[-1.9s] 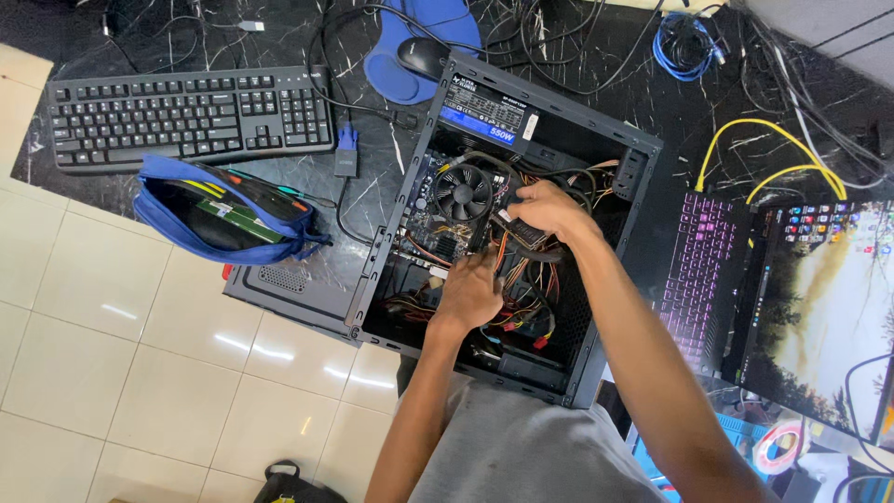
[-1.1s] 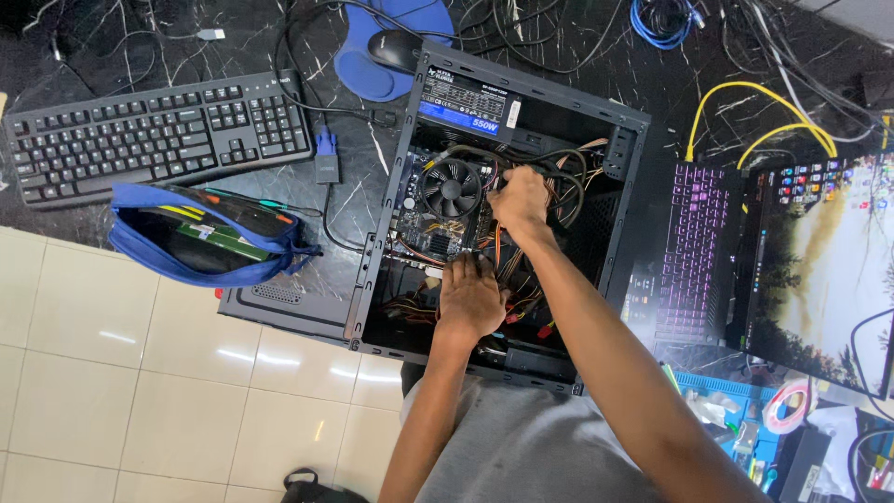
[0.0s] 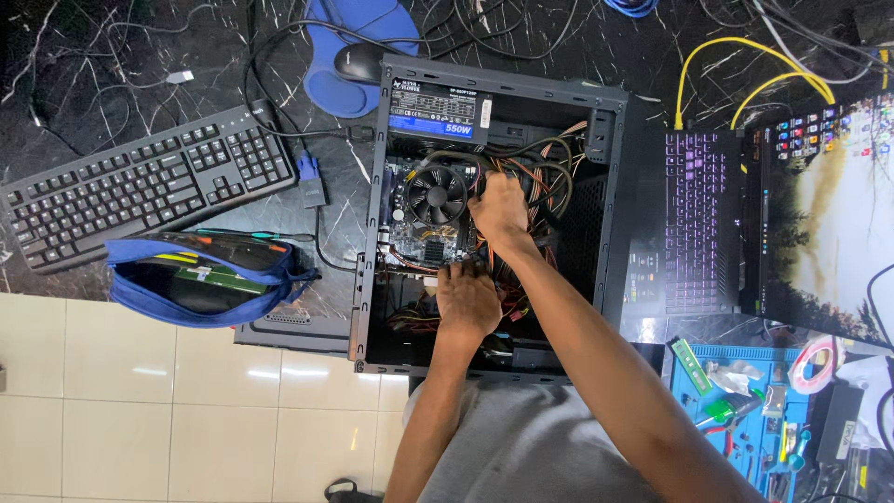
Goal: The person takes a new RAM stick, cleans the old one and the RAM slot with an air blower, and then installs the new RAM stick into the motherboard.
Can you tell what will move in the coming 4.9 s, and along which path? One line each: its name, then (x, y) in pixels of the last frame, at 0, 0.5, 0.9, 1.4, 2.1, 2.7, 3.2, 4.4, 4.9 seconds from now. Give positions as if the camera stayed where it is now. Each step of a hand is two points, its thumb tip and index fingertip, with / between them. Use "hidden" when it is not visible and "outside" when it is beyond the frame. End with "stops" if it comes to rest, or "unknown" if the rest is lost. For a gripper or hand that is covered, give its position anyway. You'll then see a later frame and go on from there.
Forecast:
left hand: (502, 292)/(480, 278) (501, 295)/(481, 283) (501, 295)/(480, 288) (495, 284)/(482, 283) (467, 245)/(460, 252) (463, 242)/(462, 253) (460, 240)/(460, 253) (478, 242)/(435, 238) (475, 244)/(430, 239)

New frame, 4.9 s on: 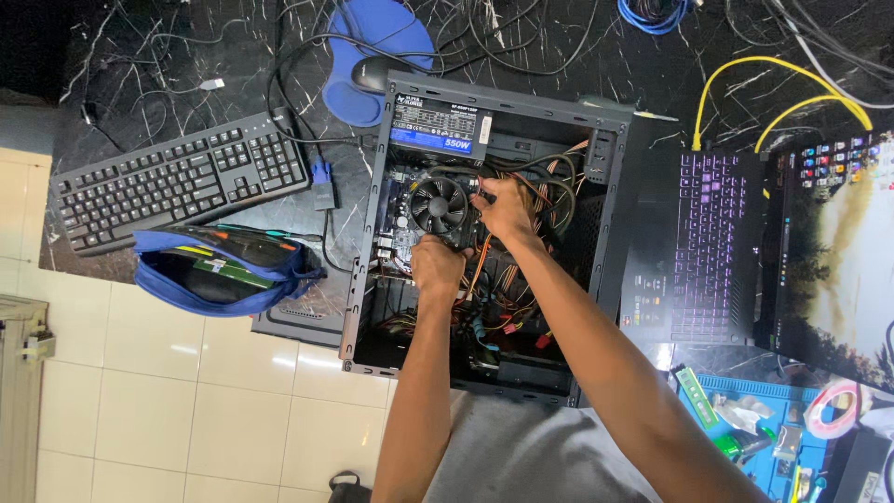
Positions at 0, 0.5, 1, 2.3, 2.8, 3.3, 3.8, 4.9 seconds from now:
open black computer case: (487, 238) (487, 238) (487, 238) (487, 238) (487, 238) (487, 238) (487, 238) (448, 228)
left hand: (475, 252)/(431, 245) (475, 254)/(429, 247) (456, 250)/(435, 251) (475, 254)/(435, 251) (460, 257)/(436, 256) (472, 256)/(432, 247) (461, 253)/(435, 246) (357, 146)/(359, 131)
right hand: (470, 202)/(477, 189) (470, 198)/(482, 182) (467, 192)/(478, 179) (472, 190)/(479, 183) (475, 191)/(482, 182) (469, 190)/(480, 184) (466, 202)/(472, 188) (361, 66)/(372, 71)

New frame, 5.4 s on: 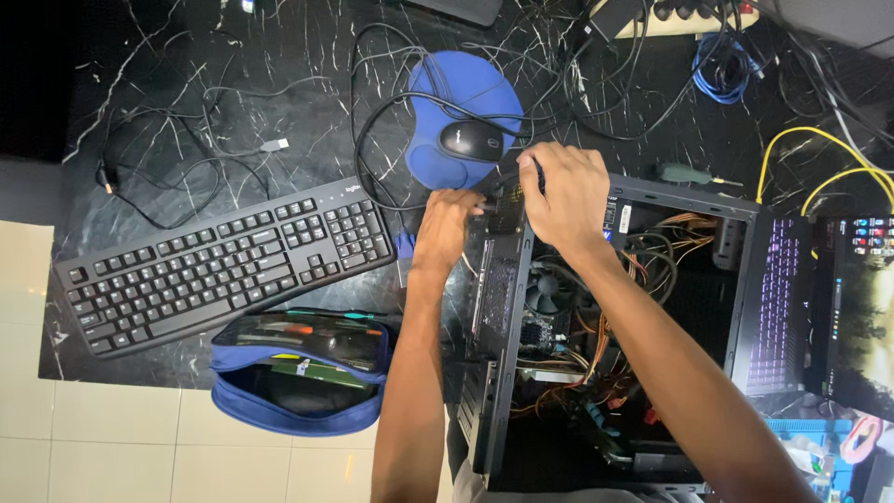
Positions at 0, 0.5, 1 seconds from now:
left hand: (488, 210)/(489, 211) (497, 215)/(498, 217) (508, 186)/(496, 207)

